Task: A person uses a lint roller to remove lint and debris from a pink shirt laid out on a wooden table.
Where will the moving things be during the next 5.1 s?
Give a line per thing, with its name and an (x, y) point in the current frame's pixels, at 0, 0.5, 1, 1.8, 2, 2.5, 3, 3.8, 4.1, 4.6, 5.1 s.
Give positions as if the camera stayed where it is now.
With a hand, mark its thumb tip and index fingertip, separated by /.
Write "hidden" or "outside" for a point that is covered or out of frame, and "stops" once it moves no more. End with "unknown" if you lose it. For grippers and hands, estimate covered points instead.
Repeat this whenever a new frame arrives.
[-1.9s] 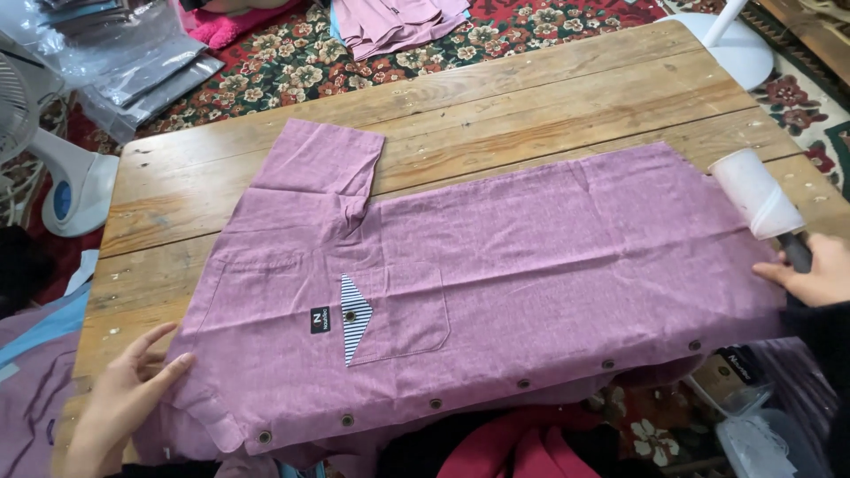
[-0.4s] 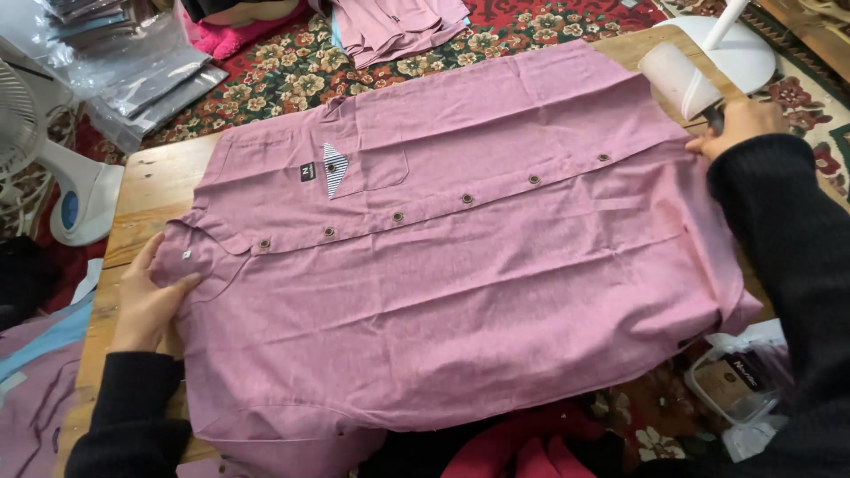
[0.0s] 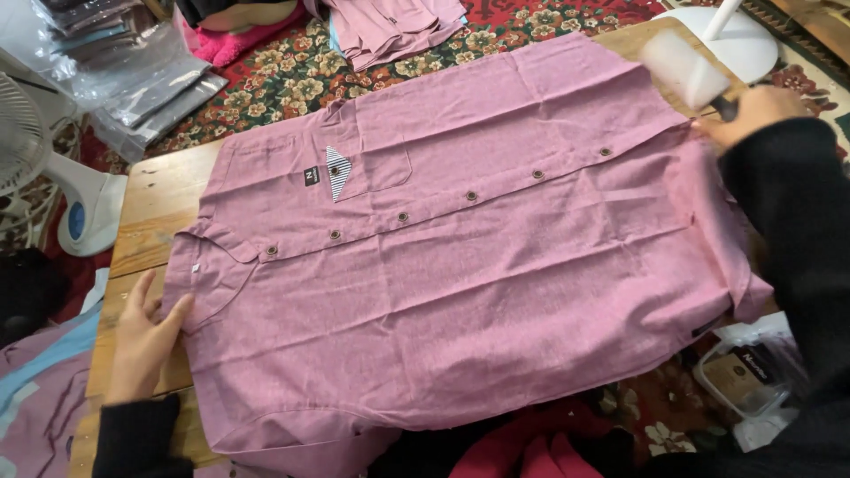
white lint roller with dark handle: (693, 80) (766, 277) outside (696, 82) (684, 74) (699, 67) (720, 148) (777, 130) (803, 179) (689, 263) (507, 353)
left hand: (187, 305)/(152, 271) (204, 385)/(180, 329) (194, 380)/(170, 333) (203, 345)/(191, 306) (210, 345)/(194, 304) (211, 345)/(193, 306) (230, 350)/(213, 307) (223, 397)/(208, 350) (230, 418)/(225, 372) (241, 413)/(209, 357) (240, 414)/(204, 354)
right hand: (704, 125)/(737, 112) (718, 306)/(769, 294) outside (694, 140)/(717, 140) (699, 124)/(720, 119) (701, 112)/(733, 112) (713, 208)/(749, 215) (758, 197)/(784, 198) (796, 244)/(823, 250) (723, 332)/(734, 308) (579, 422)/(566, 368)

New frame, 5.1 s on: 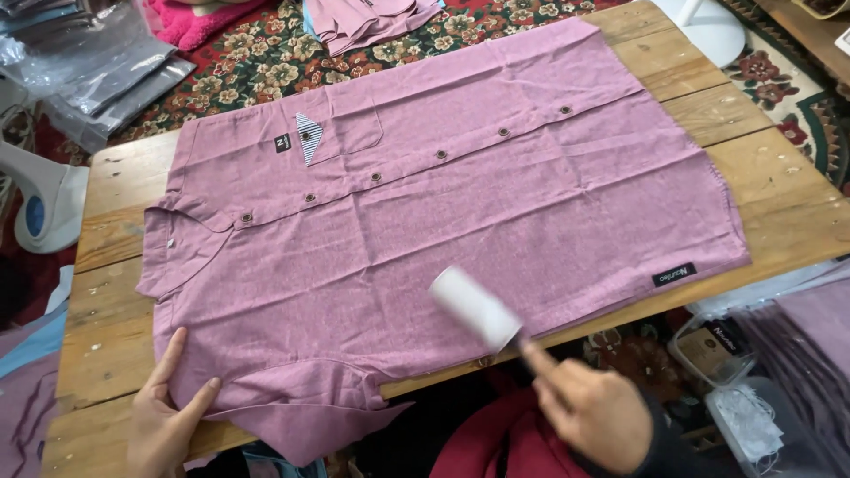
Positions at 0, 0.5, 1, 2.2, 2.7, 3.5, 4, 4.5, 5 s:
white lint roller with dark handle: (486, 319) (599, 208) (637, 148) (475, 241) (714, 213) (711, 223) (417, 233) (604, 162) (605, 216)
left hand: (221, 387)/(182, 330) (218, 398)/(180, 339) (217, 395)/(181, 337) (220, 389)/(183, 331) (213, 397)/(173, 337) (215, 386)/(177, 337) (211, 382)/(175, 338) (206, 387)/(176, 339) (200, 393)/(172, 343)
right hand: (554, 380)/(542, 329) (608, 281)/(617, 264) (653, 200)/(657, 176) (525, 297)/(524, 262) (718, 281)/(733, 242) (721, 289)/(727, 259) (469, 284)/(461, 248) (616, 228)/(621, 194) (633, 286)/(635, 261)

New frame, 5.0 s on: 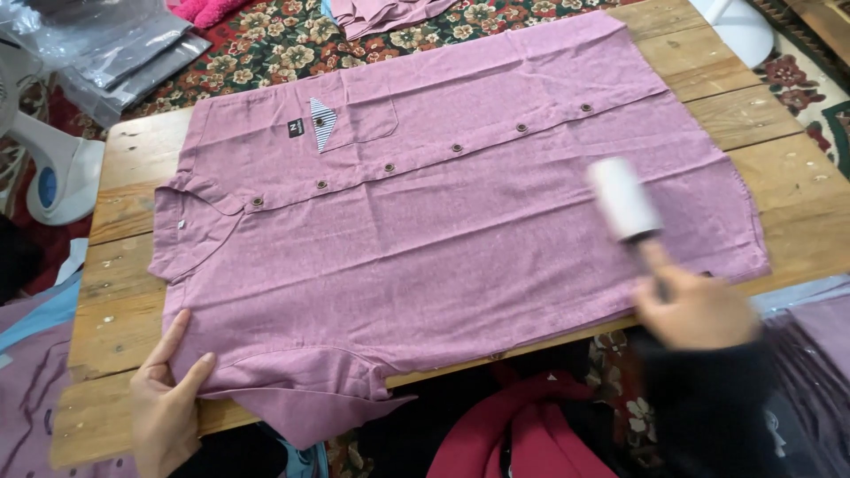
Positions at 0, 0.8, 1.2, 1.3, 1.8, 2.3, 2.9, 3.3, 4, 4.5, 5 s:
white lint roller with dark handle: (630, 212) (754, 228) (409, 296) (393, 231) (392, 331) (293, 330) (235, 256) (211, 314) (284, 242) (297, 270) (340, 302)
left hand: (213, 364)/(187, 313) (212, 381)/(182, 327) (220, 395)/(191, 354) (217, 401)/(187, 358) (211, 411)/(171, 355) (218, 412)/(153, 360) (223, 414)/(114, 395) (222, 417)/(112, 407) (223, 416)/(126, 398) (221, 419)/(179, 367) (221, 421)/(175, 371)
right hand: (653, 285)/(657, 260) (758, 310)/(756, 285) (482, 287)/(447, 280) (461, 235)/(430, 222) (459, 314)/(425, 306) (369, 295)/(324, 300) (311, 253)/(274, 251) (286, 290)/(250, 292) (360, 248)/(318, 239) (370, 281)/(334, 265) (420, 312)/(376, 295)

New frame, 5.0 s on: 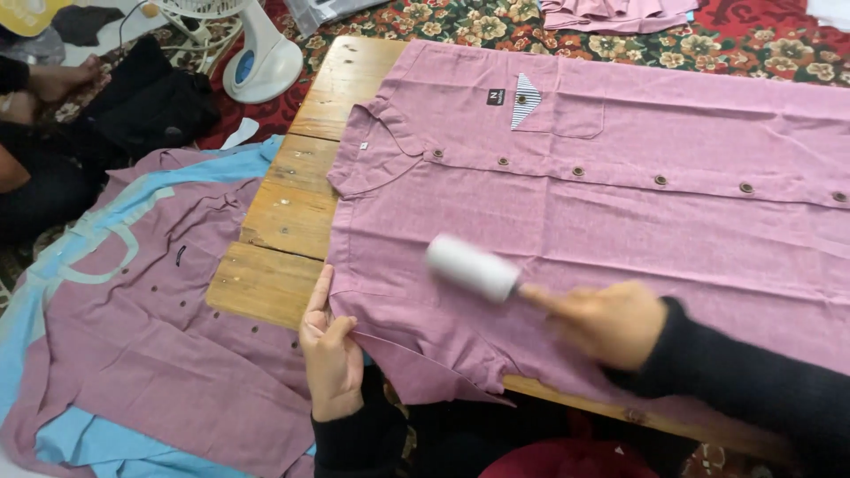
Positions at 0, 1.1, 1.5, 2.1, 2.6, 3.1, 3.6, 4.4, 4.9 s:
white lint roller with dark handle: (486, 274) (791, 291) (676, 226) (599, 328) outside (524, 286) outside outside (605, 330)
left hand: (354, 325)/(332, 267) (352, 319)/(332, 263) (349, 319)/(329, 264) (337, 314)/(321, 261) (330, 317)/(315, 259) (339, 315)/(326, 258) (331, 319)/(316, 263) (329, 320)/(316, 263) (339, 322)/(331, 259)
right hand: (558, 317)/(523, 282) (772, 371)/(810, 331) (709, 304)/(716, 262) (642, 419)/(647, 370) outside (561, 347)/(568, 318) outside outside (660, 426)/(665, 375)

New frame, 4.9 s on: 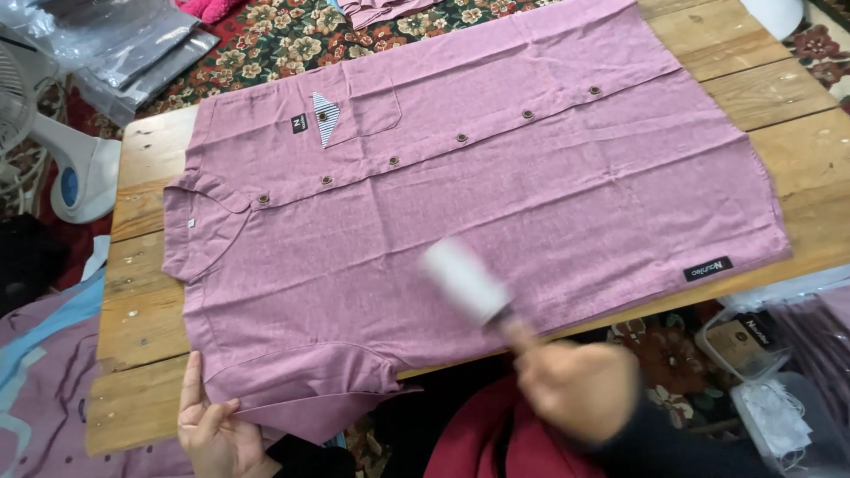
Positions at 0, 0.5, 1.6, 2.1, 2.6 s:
white lint roller with dark handle: (475, 292) (585, 245) (327, 323) (246, 315) (262, 343)
left hand: (230, 412)/(196, 353) (229, 415)/(193, 361) (234, 433)/(190, 371) (235, 426)/(192, 366) (235, 423)/(189, 371)
right hand: (548, 352)/(534, 308) (603, 328)/(610, 280) (407, 293)/(362, 298) (328, 295)/(285, 294) (335, 341)/(306, 325)

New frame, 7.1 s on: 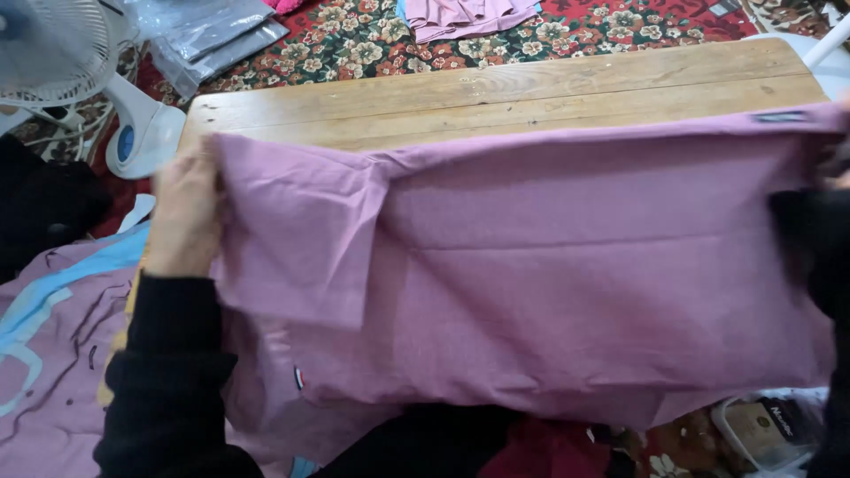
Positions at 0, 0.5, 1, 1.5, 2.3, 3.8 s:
pink short-sleeved button shirt: (518, 285) (510, 300) (511, 307) (508, 258) stops
white lint roller with dark handle: hidden (707, 106) (781, 162) (709, 68) (444, 219) (318, 173)
left hand: (216, 151)/(230, 145) (246, 193)/(252, 162) (358, 290)/(351, 239) (356, 185)/(352, 148) (280, 248)/(260, 206) (233, 237)/(236, 204)

